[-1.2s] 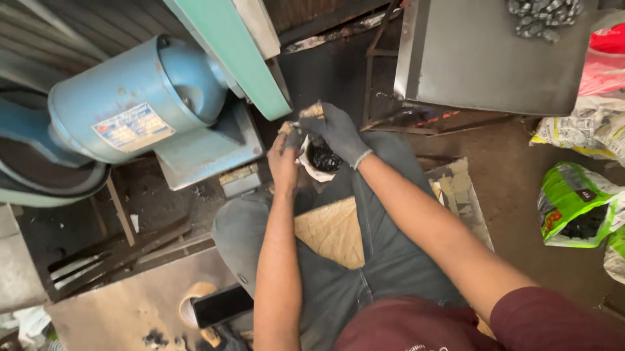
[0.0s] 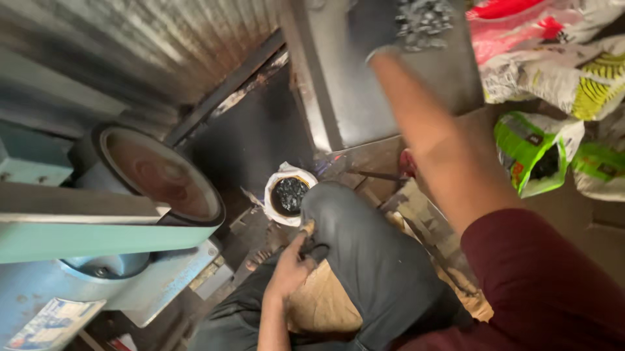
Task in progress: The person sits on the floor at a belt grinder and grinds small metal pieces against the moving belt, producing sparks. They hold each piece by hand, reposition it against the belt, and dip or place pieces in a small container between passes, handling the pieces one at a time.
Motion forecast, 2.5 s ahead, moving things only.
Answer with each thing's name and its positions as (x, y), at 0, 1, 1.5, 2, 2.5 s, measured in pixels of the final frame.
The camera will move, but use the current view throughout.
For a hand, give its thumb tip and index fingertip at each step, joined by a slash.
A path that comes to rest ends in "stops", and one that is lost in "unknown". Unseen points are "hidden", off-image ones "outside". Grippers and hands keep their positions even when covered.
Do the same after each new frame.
small metal piece: hidden (263, 228) (269, 230) (260, 224) (237, 221)
left hand: (309, 262)/(308, 232) (261, 221)/(247, 211) (270, 234)/(253, 221) (260, 226)/(235, 217) (240, 235)/(240, 227)
right hand: (341, 12)/(352, 9) (277, 234)/(267, 226) (280, 221)/(276, 207) (282, 239)/(278, 225) (251, 247)/(254, 240)

